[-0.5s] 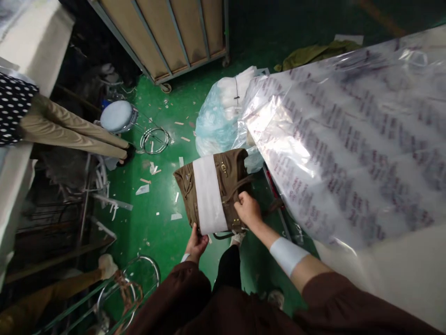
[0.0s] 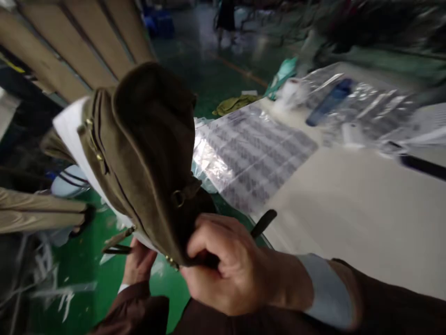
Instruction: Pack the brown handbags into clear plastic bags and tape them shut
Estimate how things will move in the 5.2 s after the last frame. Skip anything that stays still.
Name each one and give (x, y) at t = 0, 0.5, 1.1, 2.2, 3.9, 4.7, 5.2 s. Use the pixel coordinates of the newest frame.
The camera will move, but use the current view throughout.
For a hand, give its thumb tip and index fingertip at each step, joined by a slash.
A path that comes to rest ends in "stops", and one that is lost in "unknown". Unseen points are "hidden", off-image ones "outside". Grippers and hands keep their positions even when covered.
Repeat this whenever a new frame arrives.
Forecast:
brown handbag with white band: (132, 158) outside outside (435, 249) (435, 257) outside (424, 239)

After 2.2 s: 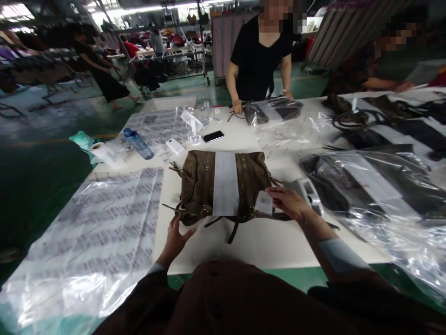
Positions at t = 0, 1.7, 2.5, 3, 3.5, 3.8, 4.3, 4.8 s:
brown handbag with white band: (225, 185) (226, 190) (218, 184) (218, 187) (210, 181) (211, 187) (212, 186) (214, 184)
left hand: (193, 227)/(184, 217) (195, 264)/(192, 258) (197, 192)/(200, 189) (193, 190)/(192, 189) unknown

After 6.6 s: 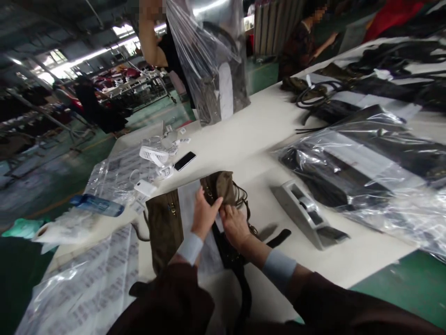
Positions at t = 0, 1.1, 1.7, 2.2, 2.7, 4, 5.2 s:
brown handbag with white band: (199, 228) (211, 227) (223, 216) (220, 221) (210, 222) (205, 228) (160, 279)
left hand: (217, 199)/(202, 187) (207, 201)/(208, 190) (228, 175)/(232, 175) (238, 177)/(237, 177) (243, 176)/(237, 182) (167, 202)/(167, 199) outside

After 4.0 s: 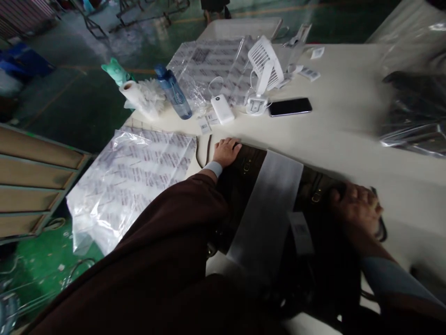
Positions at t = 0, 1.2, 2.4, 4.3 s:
brown handbag with white band: (268, 214) (221, 263) (213, 238) (213, 238)
clear plastic bag: hidden (118, 197) (94, 213) outside
left hand: (240, 146)/(239, 141) (139, 238)/(143, 238) (86, 238)/(92, 240) unknown
right hand: (332, 192)/(346, 183) (226, 264)/(231, 237) (133, 217)/(140, 212) (1, 93)/(15, 94)

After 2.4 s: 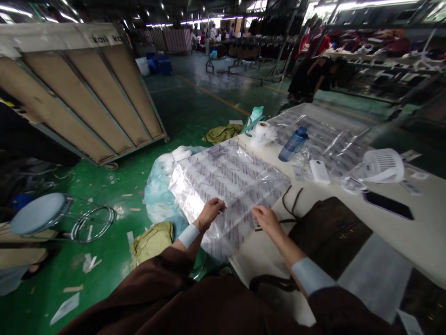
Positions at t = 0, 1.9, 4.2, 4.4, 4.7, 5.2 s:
brown handbag with white band: (373, 270) (373, 270) (349, 280) (342, 281) (373, 284) (396, 291)
clear plastic bag: (229, 191) (163, 155) (396, 229) (386, 229) (399, 224) (409, 220)
right hand: (255, 211)/(252, 209) (257, 115)/(254, 116) outside outside outside outside

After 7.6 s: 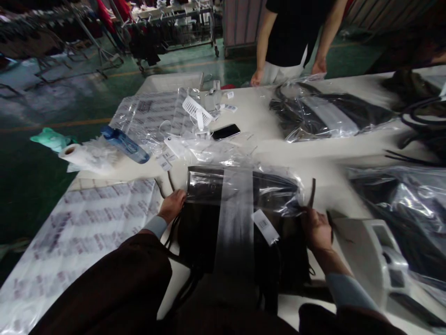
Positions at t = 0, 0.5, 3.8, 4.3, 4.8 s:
brown handbag with white band: (237, 223) (236, 255) (260, 207) (256, 198) (254, 205)
clear plastic bag: (240, 175) (237, 214) (243, 258) (242, 246) (251, 245)
left hand: (183, 198)/(185, 199) (160, 254)/(161, 255) (174, 228)/(173, 222) (172, 234)/(175, 236) (177, 219)/(177, 215)
right hand: (305, 213)/(302, 208) (318, 273)/(316, 269) (309, 288)/(318, 270) (305, 261)/(327, 252) unknown

